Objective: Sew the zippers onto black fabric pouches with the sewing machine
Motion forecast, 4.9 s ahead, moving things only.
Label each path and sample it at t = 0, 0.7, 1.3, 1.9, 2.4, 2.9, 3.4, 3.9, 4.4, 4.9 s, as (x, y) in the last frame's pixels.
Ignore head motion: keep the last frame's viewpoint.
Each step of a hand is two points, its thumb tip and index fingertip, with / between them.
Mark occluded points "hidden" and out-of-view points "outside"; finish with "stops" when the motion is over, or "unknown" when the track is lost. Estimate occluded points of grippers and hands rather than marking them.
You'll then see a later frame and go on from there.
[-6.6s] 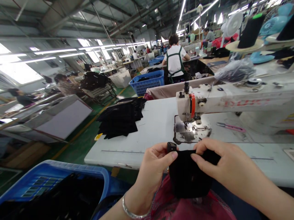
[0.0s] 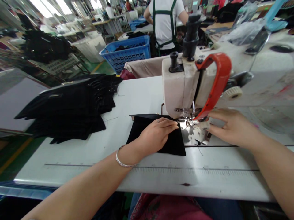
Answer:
black zippered fabric pouch: (155, 136) (156, 133) (155, 130) (155, 125) (156, 123) (156, 122) (155, 121) (154, 113) (154, 110) (166, 159)
left hand: (168, 132)/(180, 128) (172, 137)/(179, 133) (177, 142)/(184, 136) (178, 141)/(182, 139) (175, 133)/(180, 134) (176, 141)/(182, 139) (174, 141)/(182, 140) (174, 128)/(178, 129) (172, 122)/(178, 124) (174, 133)/(178, 130)
right hand: (205, 125)/(199, 120) (187, 154)/(181, 145) (187, 148)/(182, 149) (190, 145)/(185, 146) (188, 146)/(183, 141) (190, 144)/(187, 145) (190, 142)/(181, 140) (186, 137)/(180, 133) (186, 136)/(180, 133) (190, 139)/(181, 136)

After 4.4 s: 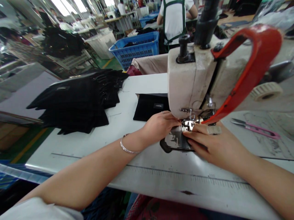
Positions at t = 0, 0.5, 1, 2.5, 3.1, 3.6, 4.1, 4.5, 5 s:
black zippered fabric pouch: (157, 109) (167, 162) (167, 159) (167, 146) (170, 150) (171, 151) (170, 150) (169, 149) (169, 144)
pink thread snips: (256, 129) (256, 129) (256, 129) (256, 129) (256, 129) (256, 129) (256, 129) (256, 129) (249, 126)
left hand: (176, 123)/(182, 125) (177, 135)/(182, 132) (173, 134)/(184, 132) (154, 157)/(140, 135) (186, 199)/(192, 196) (187, 197)/(199, 194) (183, 189)/(194, 187) (183, 193)/(206, 187) (176, 171)/(185, 175)
right hand: (190, 139)/(184, 135) (194, 143)/(185, 138) (196, 146)/(185, 143) (178, 139)/(181, 133) (199, 198)/(193, 192) (203, 207)/(197, 204) (206, 211)/(197, 202) (218, 141)/(211, 126) (239, 127)/(238, 124)

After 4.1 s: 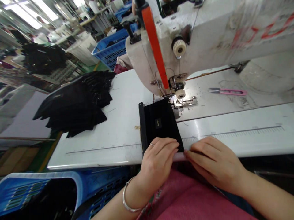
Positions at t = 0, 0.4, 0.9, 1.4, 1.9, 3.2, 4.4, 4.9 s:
black zippered fabric pouch: (159, 125) (159, 125) (155, 118) (153, 118) (153, 118) (155, 120) (158, 125) (159, 126)
pink thread snips: (228, 92) (228, 92) (221, 91) (193, 141) (188, 143) (193, 147) (234, 99) (234, 99)
left hand: (173, 150)/(180, 146) (174, 153)/(191, 145) (164, 137)/(171, 137) (163, 139)/(167, 138) (163, 139)/(167, 139) (169, 141)/(175, 143) (174, 146)/(175, 146) (176, 153)/(184, 151)
right hand: (193, 161)/(184, 156) (198, 110)/(190, 98) (213, 94)/(214, 92) (186, 141)/(187, 148) (182, 143)/(184, 149) (188, 147)/(190, 152) (189, 156)/(181, 152) (191, 158)/(182, 155)

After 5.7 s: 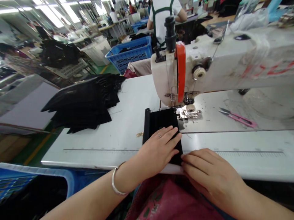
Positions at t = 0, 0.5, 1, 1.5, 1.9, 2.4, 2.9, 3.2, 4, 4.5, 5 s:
black zippered fabric pouch: (162, 130) (160, 122) (159, 111) (157, 101) (156, 98) (153, 100) (146, 119) (159, 140) (158, 126) (155, 125) (153, 115)
left hand: (179, 153)/(184, 139) (177, 150)/(180, 142) (171, 134)/(176, 134) (172, 119)/(175, 119) (170, 113)/(173, 115) (172, 115)/(174, 117) (168, 118)/(173, 117) (172, 126)/(177, 123) (174, 127)/(177, 121) (177, 138)/(179, 129) (174, 126)/(176, 120)
right hand: (189, 172)/(181, 168) (184, 156)/(177, 154) (180, 140)/(176, 135) (181, 124)/(177, 118) (181, 123)/(178, 119) (180, 123)/(176, 119) (182, 126)/(177, 122) (187, 127)/(176, 124) (189, 126)/(176, 121) (188, 127)/(178, 125) (186, 126)/(178, 121)

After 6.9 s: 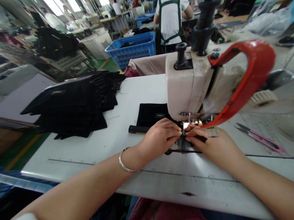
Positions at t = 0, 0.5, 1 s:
left hand: (181, 135)/(183, 136) (181, 129)/(183, 130) (181, 128)/(183, 129)
right hand: (189, 137)/(188, 138) (191, 130)/(186, 129) (190, 130)/(186, 129)

